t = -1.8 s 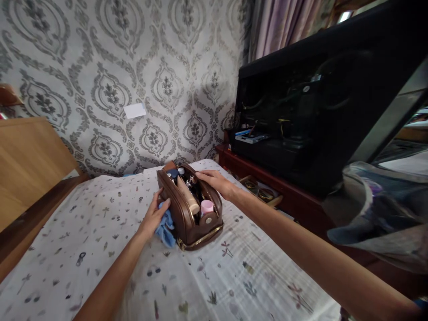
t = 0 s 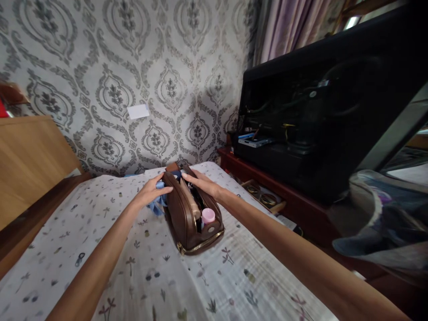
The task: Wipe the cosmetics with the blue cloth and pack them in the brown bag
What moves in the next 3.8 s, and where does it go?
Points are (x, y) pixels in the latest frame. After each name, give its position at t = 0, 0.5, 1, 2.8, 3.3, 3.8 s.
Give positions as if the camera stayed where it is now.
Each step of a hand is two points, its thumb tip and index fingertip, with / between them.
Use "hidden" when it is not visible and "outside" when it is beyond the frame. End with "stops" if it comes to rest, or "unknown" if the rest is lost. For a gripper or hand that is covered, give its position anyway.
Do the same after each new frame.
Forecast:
blue cloth: (158, 202) (156, 201) (131, 237) (145, 235) stops
pink cosmetic tube: (208, 217) (208, 217) (208, 217) (178, 169) (176, 168) (185, 181)
left hand: (173, 186)/(170, 171) (173, 187)/(170, 172) (153, 225)/(149, 218) (182, 156)/(174, 157) (175, 153)/(170, 154) (181, 164)/(180, 168)
right hand: (180, 173)/(176, 174) (170, 194)/(186, 172) (171, 193)/(184, 175) (171, 195)/(187, 170) unknown

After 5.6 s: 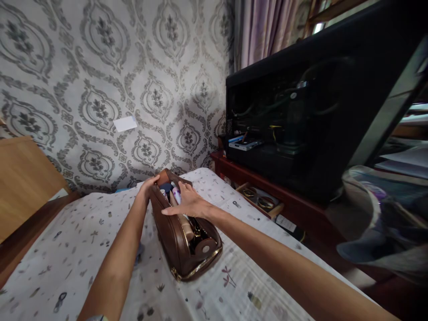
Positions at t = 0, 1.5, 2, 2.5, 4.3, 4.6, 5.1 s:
brown leather cosmetics bag: (183, 230) (182, 229) (178, 228) (176, 230) (171, 225) (172, 222) (173, 222)

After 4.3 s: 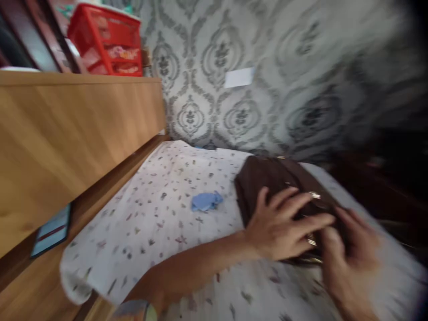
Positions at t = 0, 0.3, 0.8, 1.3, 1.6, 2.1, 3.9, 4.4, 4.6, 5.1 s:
brown leather cosmetics bag: (284, 205) (289, 204) (291, 204) (300, 210) (305, 211) (308, 212) (275, 205) (276, 206) (276, 205) (284, 208)
left hand: (316, 235)/(326, 217) (311, 232)/(335, 220) (317, 234)/(336, 224) (243, 150)/(238, 144) (258, 148)/(258, 149) (319, 138)/(314, 143) (263, 151)/(257, 149) (263, 153)/(256, 151) (262, 150)/(255, 147) (267, 151)/(259, 153)

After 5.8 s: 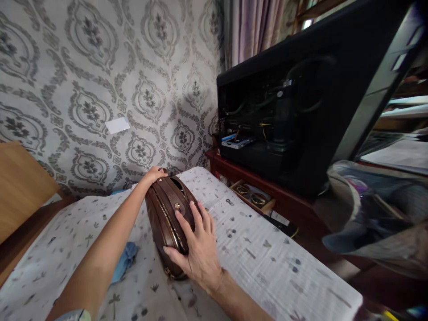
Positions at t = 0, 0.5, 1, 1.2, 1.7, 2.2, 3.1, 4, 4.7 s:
left hand: (167, 172)/(165, 172) (169, 170)/(163, 173) (156, 179)/(151, 183) (152, 182)/(146, 186) (153, 183)/(152, 186) (170, 174)/(163, 176) (161, 182)/(155, 184) (158, 186)/(155, 189) (177, 179)/(168, 186)
right hand: (165, 244)/(176, 213) (173, 238)/(175, 211) (173, 236)/(176, 210) (172, 236)/(176, 210) (172, 236)/(176, 210) (173, 236)/(177, 213) (172, 236)/(185, 207) (172, 237)/(182, 209) (173, 238)/(180, 212)

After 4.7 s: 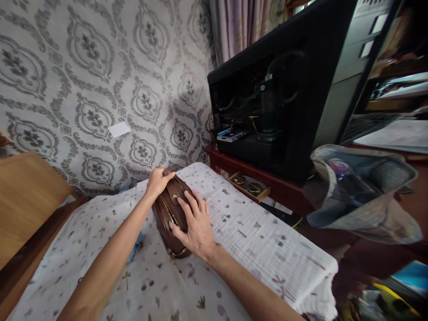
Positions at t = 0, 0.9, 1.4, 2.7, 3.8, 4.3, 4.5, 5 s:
left hand: (174, 173)/(167, 179) (156, 187)/(152, 191) (163, 186)/(165, 178) (179, 181)/(178, 185) (160, 196)/(160, 203) (179, 184)/(175, 191) (172, 182)/(170, 191) (176, 186)/(177, 187)
right hand: (172, 221)/(177, 200) (173, 219)/(180, 197) (175, 215)/(186, 193) (169, 221)/(181, 196) (169, 223)/(182, 193) (184, 223)/(198, 195) (181, 222)/(198, 194) (177, 224)/(196, 193)

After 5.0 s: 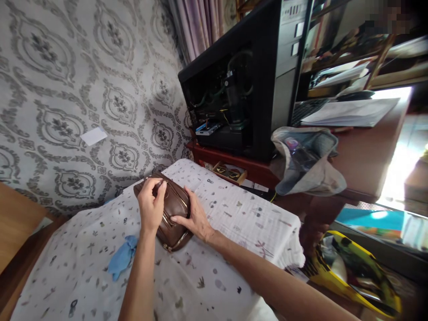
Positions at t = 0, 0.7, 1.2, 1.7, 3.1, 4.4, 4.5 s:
left hand: (163, 182)/(164, 184) (164, 187)/(168, 181) (165, 183)/(165, 187) (156, 188)/(158, 182) (172, 183)/(172, 183) (153, 195)/(148, 204) (154, 196)/(150, 206)
right hand: (169, 219)/(183, 186) (180, 215)/(180, 187) (179, 214)/(181, 187) (178, 215)/(181, 187) (179, 219)/(181, 187) (175, 220)/(181, 186) (175, 219)/(182, 186)

